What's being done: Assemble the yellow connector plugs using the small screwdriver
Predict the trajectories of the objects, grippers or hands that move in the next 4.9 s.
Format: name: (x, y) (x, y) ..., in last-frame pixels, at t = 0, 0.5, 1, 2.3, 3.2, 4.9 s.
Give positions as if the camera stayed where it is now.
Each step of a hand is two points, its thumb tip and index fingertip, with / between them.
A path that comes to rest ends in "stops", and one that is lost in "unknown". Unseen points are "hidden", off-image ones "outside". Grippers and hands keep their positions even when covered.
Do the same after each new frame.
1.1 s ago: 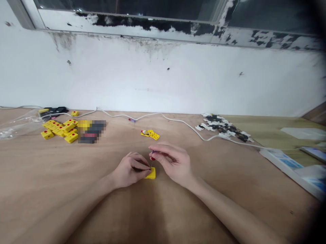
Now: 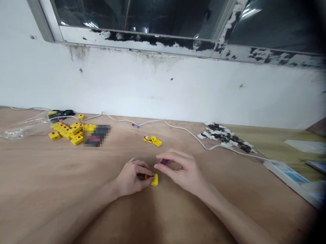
small purple and red screwdriver: (162, 163) (159, 164) (156, 166) (154, 171) (167, 167) (173, 167)
assembled yellow plug with red button: (152, 179) (152, 179) (152, 180) (150, 179) (143, 178) (61, 137)
left hand: (154, 179)/(155, 180) (153, 179)/(156, 179) (153, 179)/(155, 178) (152, 185)/(155, 179) (145, 185)/(146, 174) (64, 137)/(61, 139)
right hand: (160, 164)/(154, 156) (159, 163)/(150, 158) (160, 164)/(155, 165) (167, 172)/(164, 172) (165, 160)/(173, 172) (175, 169)/(171, 168)

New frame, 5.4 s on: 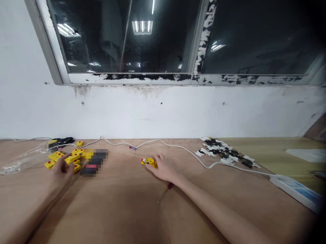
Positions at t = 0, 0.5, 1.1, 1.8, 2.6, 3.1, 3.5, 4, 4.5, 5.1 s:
small purple and red screwdriver: (170, 186) (170, 186) (169, 191) (189, 177) (192, 170) stops
square yellow plug base: (154, 164) (148, 191) (159, 181) (159, 180) (159, 180) (159, 180) (159, 181) (156, 190) (160, 198) (157, 215)
rectangular yellow plug cover: hidden (134, 190) (138, 199) (144, 214) (145, 217) (144, 205) (140, 196) (140, 197) (140, 196) (141, 191)
small yellow plug cover: (151, 161) (148, 173) (144, 193) (144, 193) (153, 206) (156, 204) (162, 207) (162, 207) (175, 195) (182, 181)
white switch with red button: (144, 161) (131, 190) (130, 178) stops
left hand: (78, 162)/(77, 154) (136, 196)/(136, 185) (116, 177)/(128, 173) (143, 216)/(145, 193) (148, 229)/(148, 213) (145, 217)/(148, 204) (136, 202)/(141, 186) (138, 203)/(140, 191) (138, 204)/(140, 192) (138, 195)/(134, 191)
right hand: (148, 166)/(151, 159) (140, 199)/(137, 182) (166, 175)/(161, 167) (191, 172)/(184, 172) (159, 208)/(150, 198) (167, 206)/(152, 201) (172, 196)/(159, 180) (169, 203)/(155, 189) (179, 198)/(173, 191) (157, 204)/(154, 210)

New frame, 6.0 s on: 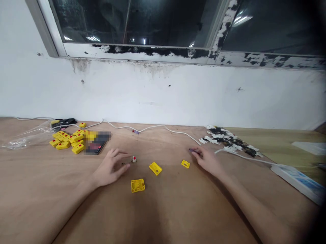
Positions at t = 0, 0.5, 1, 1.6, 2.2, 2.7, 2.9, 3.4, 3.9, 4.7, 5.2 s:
small purple and red screwdriver: (196, 152) (192, 151) (172, 166) (150, 158) (147, 163) (147, 164) (147, 164) (146, 163) (144, 166) stops
small metal terminal: hidden (126, 161) (136, 167) (140, 178) (142, 179) (143, 180) (143, 180) (142, 181) (142, 182) (145, 184) (143, 185)
left hand: (129, 168)/(133, 158) (125, 159)/(126, 160) (133, 167)/(135, 167) (138, 179)/(141, 181) (140, 177)/(142, 181) (143, 179)/(144, 181) (143, 180)/(144, 182) (142, 181)/(143, 184) (140, 183)/(143, 186) (142, 191)/(142, 187) (143, 189)/(145, 186)
right hand: (193, 152)/(190, 150) (188, 152)/(185, 145) (175, 162)/(177, 156) (152, 155)/(152, 147) (149, 160)/(148, 152) (148, 162)/(147, 153) (148, 161)/(147, 152) (148, 161)/(146, 152) (147, 164)/(143, 156) (146, 167)/(138, 163) (146, 167)/(138, 164)

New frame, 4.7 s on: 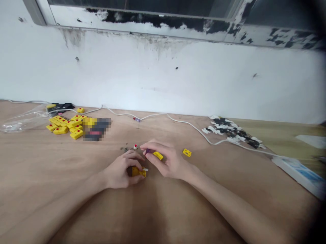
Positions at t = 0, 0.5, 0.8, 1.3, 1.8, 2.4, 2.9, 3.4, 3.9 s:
small purple and red screwdriver: (146, 153) (147, 155) (149, 154) (150, 158) (145, 163) (147, 166) (145, 166) (144, 166) (147, 159)
left hand: (142, 177)/(143, 174) (143, 175)/(146, 172) (143, 175)/(145, 172) (146, 175)/(146, 173) (146, 174)/(147, 173) (145, 175)/(148, 173) (145, 175)/(147, 172) (143, 176)/(147, 172) (142, 176)/(139, 165)
right hand: (148, 155)/(140, 151) (148, 154)/(139, 151) (148, 155)/(139, 150) (153, 157)/(145, 158) (148, 160)/(151, 161) (164, 170)/(158, 167) (157, 163)/(154, 167) (159, 169)/(154, 167) (151, 158)/(155, 163)

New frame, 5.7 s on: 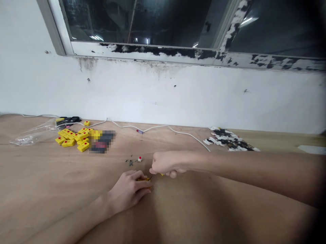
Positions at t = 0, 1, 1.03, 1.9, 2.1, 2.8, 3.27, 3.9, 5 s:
small purple and red screwdriver: hidden (146, 137) (145, 137) (140, 143) (138, 143) (160, 163) (161, 169) (163, 170) (166, 168)
square yellow plug base: (145, 182) (147, 184) (147, 184) (147, 184) (147, 184) (147, 183) (147, 184) (148, 186) (143, 191)
left hand: (150, 189)/(153, 188) (136, 164)/(139, 160) (132, 160)/(135, 157) (131, 156)/(130, 159) (131, 157)/(130, 160) (147, 182)/(150, 174) (145, 192)/(150, 182) (150, 186)/(153, 188) (148, 189)/(154, 188)

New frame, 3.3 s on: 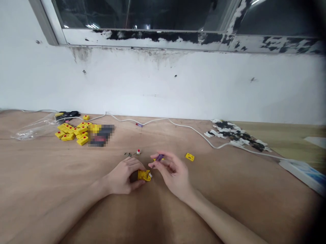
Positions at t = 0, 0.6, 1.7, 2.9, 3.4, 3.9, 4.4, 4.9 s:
small purple and red screwdriver: (157, 161) (159, 161) (162, 160) (161, 161) (162, 160) (162, 159) (163, 157) (162, 160)
square yellow plug base: (145, 176) (145, 177) (141, 182) (150, 186) stops
left hand: (143, 183)/(147, 174) (147, 178)/(150, 179) (145, 180)/(151, 179) (153, 180)/(155, 181) stops
right hand: (157, 163)/(157, 154) (160, 164)/(161, 153) (164, 159)/(165, 148) (160, 163)/(160, 151) (161, 161)/(161, 150) (161, 160)/(162, 148) (163, 155)/(163, 145) (160, 160)/(161, 148)

